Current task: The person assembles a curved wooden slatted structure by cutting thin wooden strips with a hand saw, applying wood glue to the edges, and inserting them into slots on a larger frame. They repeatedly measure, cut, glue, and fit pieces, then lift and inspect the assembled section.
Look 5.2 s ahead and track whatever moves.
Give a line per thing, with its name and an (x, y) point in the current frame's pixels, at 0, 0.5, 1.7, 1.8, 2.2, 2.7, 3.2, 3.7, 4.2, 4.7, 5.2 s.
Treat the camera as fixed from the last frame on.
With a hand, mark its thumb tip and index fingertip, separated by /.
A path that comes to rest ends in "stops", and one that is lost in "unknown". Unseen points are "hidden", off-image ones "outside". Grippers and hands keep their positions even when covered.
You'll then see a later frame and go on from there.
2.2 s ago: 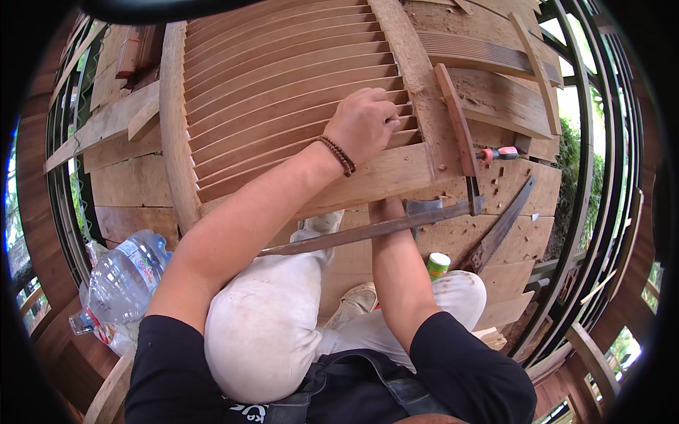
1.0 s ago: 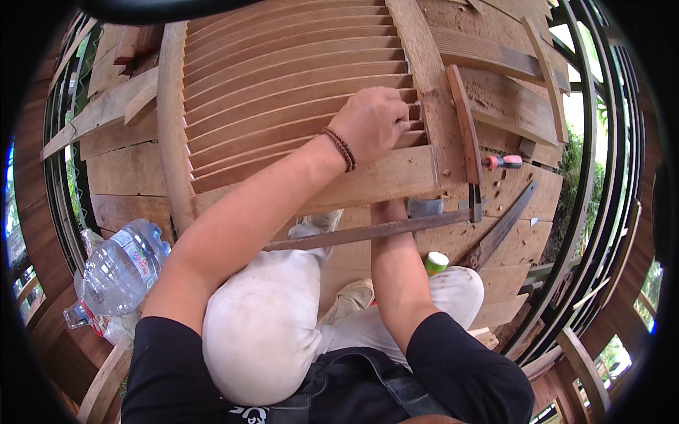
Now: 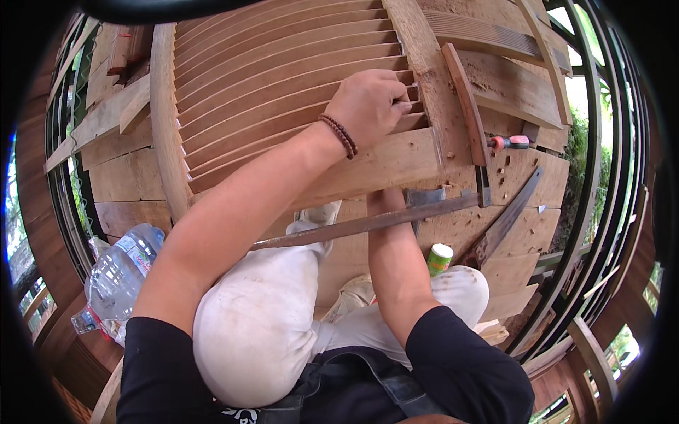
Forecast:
louvered wooden door panel: (289, 72) (289, 52) (286, 58) (280, 57) (276, 59) (285, 65) (283, 64) (281, 62) (281, 62) (280, 56) (279, 43)
green and white glue bottle: (438, 260) (438, 260) (608, 266) (616, 218) (566, 82) (425, 8) (370, 17) (360, 23) (355, 29) (626, 202) (468, 240)
left hand: (406, 102)/(401, 101) (398, 101)/(390, 99) (417, 102)/(408, 99) (420, 98)/(410, 95) (413, 95)/(408, 93) (411, 97)/(403, 96) (411, 96)/(414, 85) (412, 98)/(409, 89) (409, 97)/(403, 90) (404, 97)/(399, 95) (402, 98)/(396, 95)

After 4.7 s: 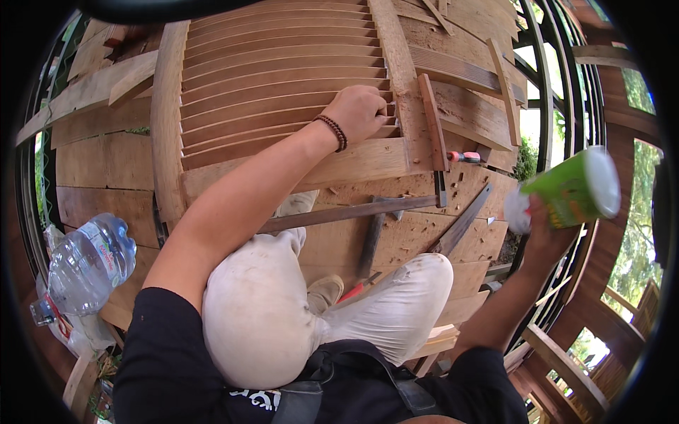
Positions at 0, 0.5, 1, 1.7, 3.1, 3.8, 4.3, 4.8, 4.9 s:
louvered wooden door panel: (284, 66) (287, 55) (290, 50) (288, 50) (291, 61) (288, 66) (287, 66) (290, 67) (280, 69)
green and white glue bottle: (564, 193) (425, 247) (447, 244) (446, 241) (453, 252) stops
left hand: (383, 117)/(379, 115) (381, 118)/(376, 115) (381, 119)/(375, 115) (377, 119)/(373, 118) (369, 119)/(363, 119) (370, 119)/(365, 118) (371, 119)/(368, 118) stops
right hand: (533, 195)/(560, 178) (431, 258)/(435, 241) (425, 239)/(429, 230) (419, 232)/(422, 228) (359, 145)/(346, 132) (351, 146)/(338, 135) (348, 147)/(336, 137) (344, 146)/(332, 137) (338, 146)/(326, 136)

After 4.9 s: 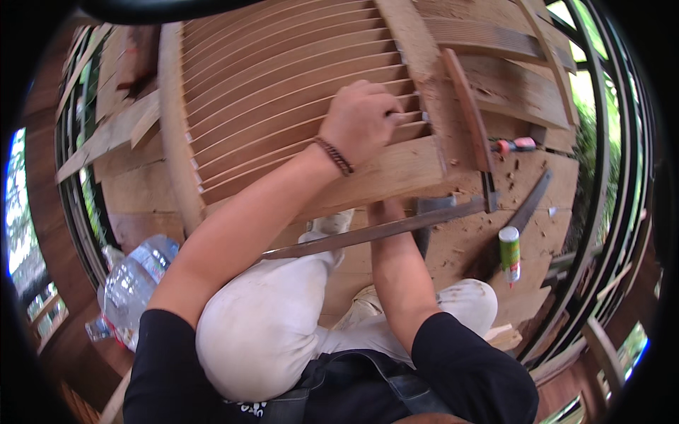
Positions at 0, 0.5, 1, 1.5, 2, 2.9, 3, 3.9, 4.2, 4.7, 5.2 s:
louvered wooden door panel: (292, 76) (298, 79) (305, 82) (303, 83) (302, 70) (288, 72) (294, 69) (298, 71) (299, 72) (301, 73) (276, 78)
left hand: (402, 118)/(399, 118) (405, 117)/(402, 119) (409, 117)/(405, 114) (407, 114)/(404, 112) (408, 105)/(405, 103) (394, 113)/(389, 113) (401, 115)/(394, 116) (397, 117)/(393, 116) (396, 117)/(395, 115) (400, 119)/(398, 118) (388, 115)/(383, 117)
right hand: (376, 146)/(362, 137) (396, 149)/(382, 140) (383, 148)/(369, 139) (379, 146)/(365, 137) (384, 198)/(386, 189) (444, 202)/(442, 201) (435, 228)/(431, 229) (393, 138)/(385, 131) (386, 139)/(379, 132) (375, 148)/(369, 138) (414, 255)/(405, 245)

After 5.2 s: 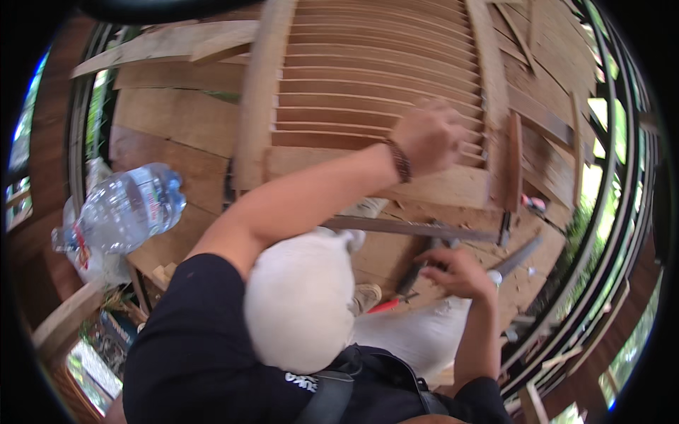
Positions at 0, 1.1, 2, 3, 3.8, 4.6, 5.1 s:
louvered wooden door panel: (382, 69) (385, 74) (400, 54) (409, 85) outside hidden hidden
long metal bar clamp: (382, 226) (382, 226) (382, 226) (380, 242) (370, 265) hidden hidden
left hand: (461, 141)/(455, 140) (450, 143)/(441, 142) (446, 142)/(435, 141) (218, 113)/(235, 118) (205, 131)/(219, 164) unknown
right hand: (433, 262)/(426, 251) (510, 146)/(505, 121) (503, 91)/(507, 87) (523, 234)/(507, 219) (532, 268)/(530, 254) unknown

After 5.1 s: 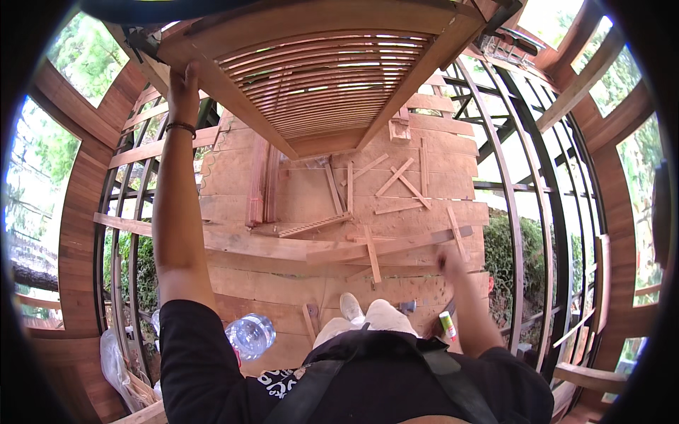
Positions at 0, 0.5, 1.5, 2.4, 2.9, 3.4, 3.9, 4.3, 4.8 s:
louvered wooden door panel: (324, 85) (316, 65) (289, 60) outside stops
long metal bar clamp: (425, 7) outside hidden outside outside stops
left hand: (192, 63)/(188, 57) (201, 27)/(201, 25) outside (201, 5)/(206, 10) (204, 1)/(210, 8) stops
right hand: (438, 259)/(439, 262) (453, 305)/(452, 305) (391, 259)/(390, 264) outside outside outside stops

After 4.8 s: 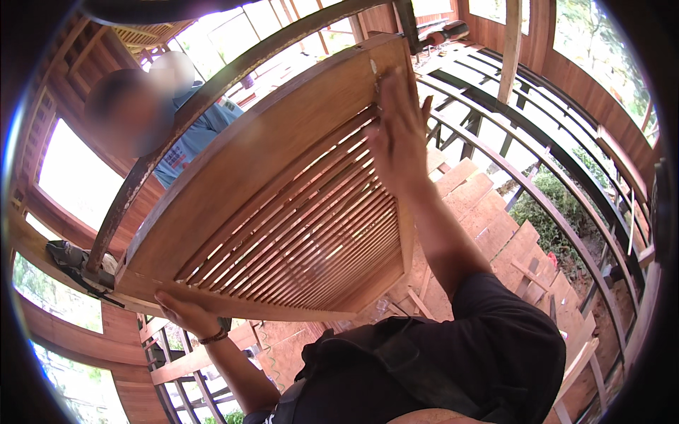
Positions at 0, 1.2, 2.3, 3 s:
louvered wooden door panel: (313, 220) (303, 228) (289, 226) (288, 207)
long metal bar clamp: (212, 91) (166, 128) (340, 29) (136, 148)
left hand: (154, 293)/(162, 280) (153, 276)/(165, 265) (160, 209)/(167, 207) (155, 208)/(162, 203)
right hand: (366, 123)/(391, 75) (407, 113)/(405, 105) (344, 136)/(335, 118) (462, 236)/(453, 235)

